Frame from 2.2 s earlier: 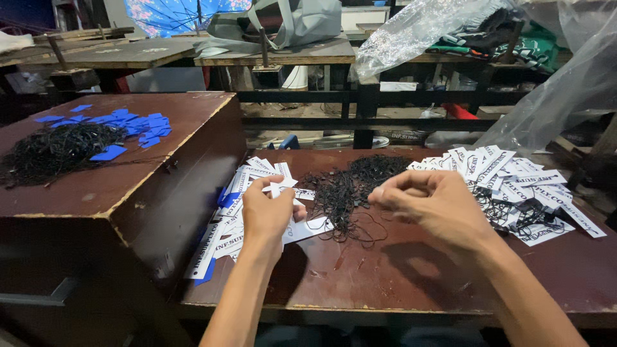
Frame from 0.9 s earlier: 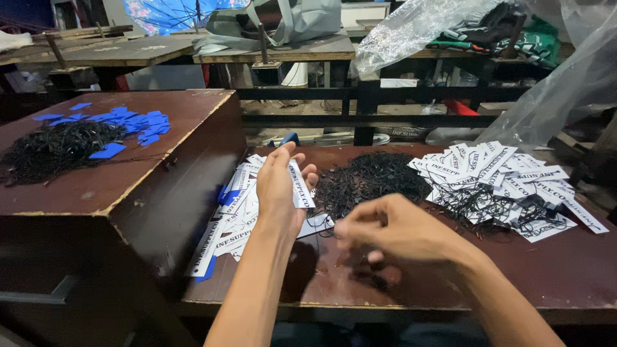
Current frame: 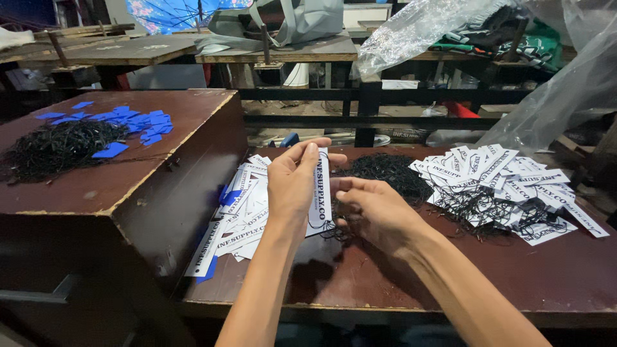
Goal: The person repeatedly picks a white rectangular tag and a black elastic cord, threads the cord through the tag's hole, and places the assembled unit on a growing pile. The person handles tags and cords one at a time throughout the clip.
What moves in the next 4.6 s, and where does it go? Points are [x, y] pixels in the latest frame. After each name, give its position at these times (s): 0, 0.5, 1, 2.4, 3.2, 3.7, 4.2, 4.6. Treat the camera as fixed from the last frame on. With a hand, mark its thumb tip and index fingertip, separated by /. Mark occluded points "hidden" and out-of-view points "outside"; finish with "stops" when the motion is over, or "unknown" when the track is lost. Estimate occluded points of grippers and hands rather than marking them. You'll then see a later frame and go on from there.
white printed tag: [320, 188] [321, 191] [321, 181] [452, 172] [442, 172] stops
black elastic cord: [333, 220] [337, 211] [335, 219] [471, 206] [462, 205] hidden hidden hidden
black elastic cord: hidden hidden hidden hidden hidden [338, 212] [331, 203] [335, 191]
left hand: [315, 148]/[330, 139] [324, 155]/[339, 146] [307, 145]/[319, 134] [308, 202]/[304, 193] [307, 199]/[300, 209] [324, 203]/[317, 207] [333, 223]/[334, 185] [322, 203]/[321, 200]
right hand: [332, 196]/[321, 184] [339, 184]/[328, 173] [332, 202]/[333, 199] [461, 182]/[466, 181] [464, 177]/[466, 176] [341, 212]/[340, 205] [333, 195]/[331, 194] [336, 179]/[337, 174]

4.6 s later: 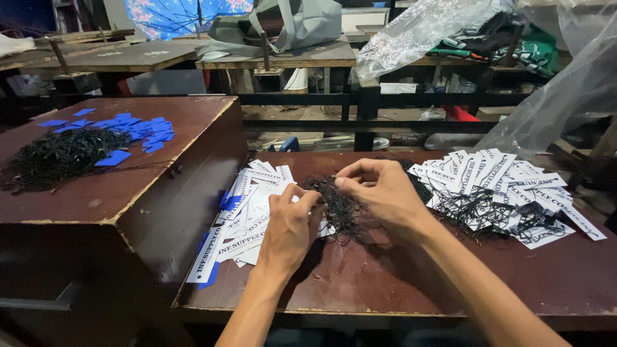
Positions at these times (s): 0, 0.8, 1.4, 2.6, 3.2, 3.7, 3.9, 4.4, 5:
white printed tag: hidden hidden hidden hidden hidden [287, 195] [293, 192] [336, 208] [350, 210]
black elastic cord: [335, 197] [349, 204] [357, 206] [386, 227] [378, 232] [374, 236] [371, 234] [361, 229] [365, 227]
left hand: [322, 208]/[321, 206] [346, 203]/[352, 180] [323, 207]/[336, 195] [288, 195]/[269, 174] [280, 218]/[263, 176] [289, 212]/[270, 157] [293, 206]/[276, 148] [342, 217]/[340, 199] [353, 215]/[353, 200]
right hand: [335, 185]/[337, 179] [350, 197]/[347, 184] [388, 214]/[381, 209] [398, 208]/[400, 203] [384, 232]/[388, 229] [372, 230]/[376, 225] [367, 226]/[366, 222] [358, 217]/[357, 217] [362, 210]/[359, 213]

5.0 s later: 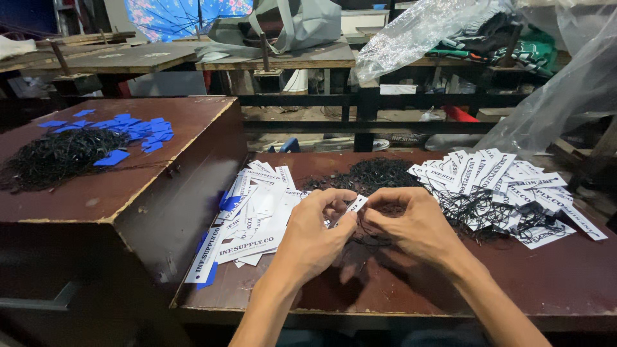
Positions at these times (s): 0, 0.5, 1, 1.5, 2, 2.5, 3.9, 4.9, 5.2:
white printed tag: [350, 209] [346, 210] [343, 210] [347, 209] [346, 208] [352, 208] [301, 197] [311, 190] [313, 187]
black elastic cord: [364, 227] [364, 223] [365, 224] [367, 225] [367, 221] [370, 216] [354, 172] [330, 229] [332, 236]
left hand: [353, 214]/[352, 199] [351, 213]/[349, 199] [352, 215]/[351, 197] [354, 211]/[363, 190] [352, 211]/[358, 189] [360, 227]/[355, 186] [304, 208]/[293, 186] [312, 180]/[314, 182] [312, 180]/[319, 178]
right hand: [362, 209]/[359, 213] [360, 207]/[358, 210] [361, 206]/[359, 210] [359, 206]/[361, 208] [365, 204]/[359, 203] [360, 203]/[356, 205] [395, 154]/[392, 150] [348, 259]/[343, 265] [353, 256]/[349, 266]

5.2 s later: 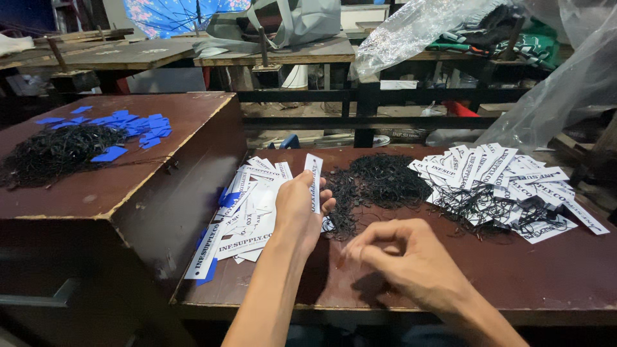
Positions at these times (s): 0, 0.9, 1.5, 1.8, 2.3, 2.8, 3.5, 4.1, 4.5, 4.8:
white printed tag: [312, 183] [324, 184] [316, 180] [314, 179] [325, 175] [445, 160] [458, 178] stops
black elastic cord: [332, 231] [343, 202] [336, 203] [342, 216] [356, 213] [468, 203] [478, 202] hidden hidden hidden
left hand: [311, 176]/[319, 174] [326, 156]/[342, 144] [313, 150]/[328, 142] [303, 151]/[313, 141] [318, 177]/[306, 160] [294, 203]/[288, 187] [265, 211]/[261, 206] [291, 208]/[289, 203] [303, 204]/[300, 206] [337, 203]/[336, 202]
right hand: [352, 252]/[349, 262] [337, 173]/[335, 177] [339, 189]/[336, 193] [339, 201]/[335, 201] [351, 199]/[348, 200] [465, 178]/[468, 181] [479, 194]/[481, 188] [375, 194]/[372, 187] [368, 200]/[370, 201] [349, 202]/[348, 191]

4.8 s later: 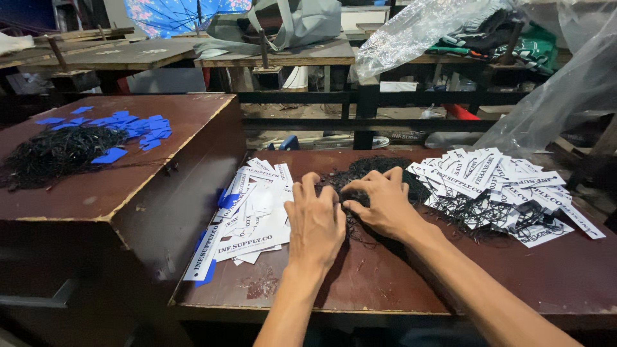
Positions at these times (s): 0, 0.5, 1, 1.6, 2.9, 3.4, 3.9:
left hand: [336, 206]/[335, 205] [339, 206]/[338, 194] [329, 192]/[327, 191] [333, 194]/[330, 194] [288, 188]/[284, 190] [274, 189]/[271, 191] [340, 218]/[338, 218]
right hand: [348, 205]/[347, 194] [350, 197]/[344, 192] [360, 193]/[353, 183] [365, 196]/[362, 192] [373, 198]/[370, 196] [396, 186]/[394, 181] [367, 199]/[350, 187]

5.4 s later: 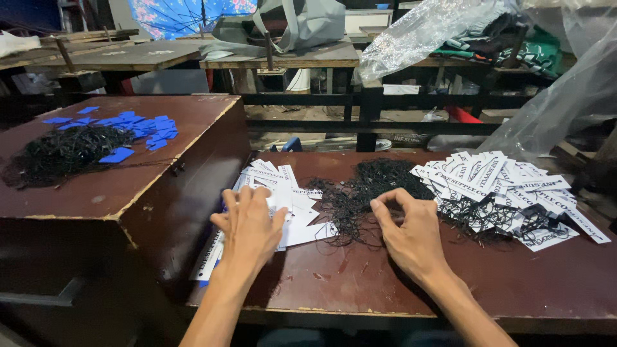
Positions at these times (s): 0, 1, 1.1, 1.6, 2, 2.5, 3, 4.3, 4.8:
white printed tag: hidden [267, 176] [269, 176] [341, 191] [376, 203] [367, 226] [367, 227] [372, 226] [372, 231]
black elastic cord: [372, 216] [373, 221] [373, 221] [376, 220] [382, 219] [381, 223] [382, 224] [382, 229] [386, 223]
left hand: [282, 213]/[268, 199] [267, 179]/[266, 174] [268, 177]/[267, 172] [359, 200]/[339, 174] [390, 205]/[368, 194] [386, 206]/[376, 199] [388, 211]/[375, 194] [384, 211]/[372, 194] [370, 209]/[370, 210]

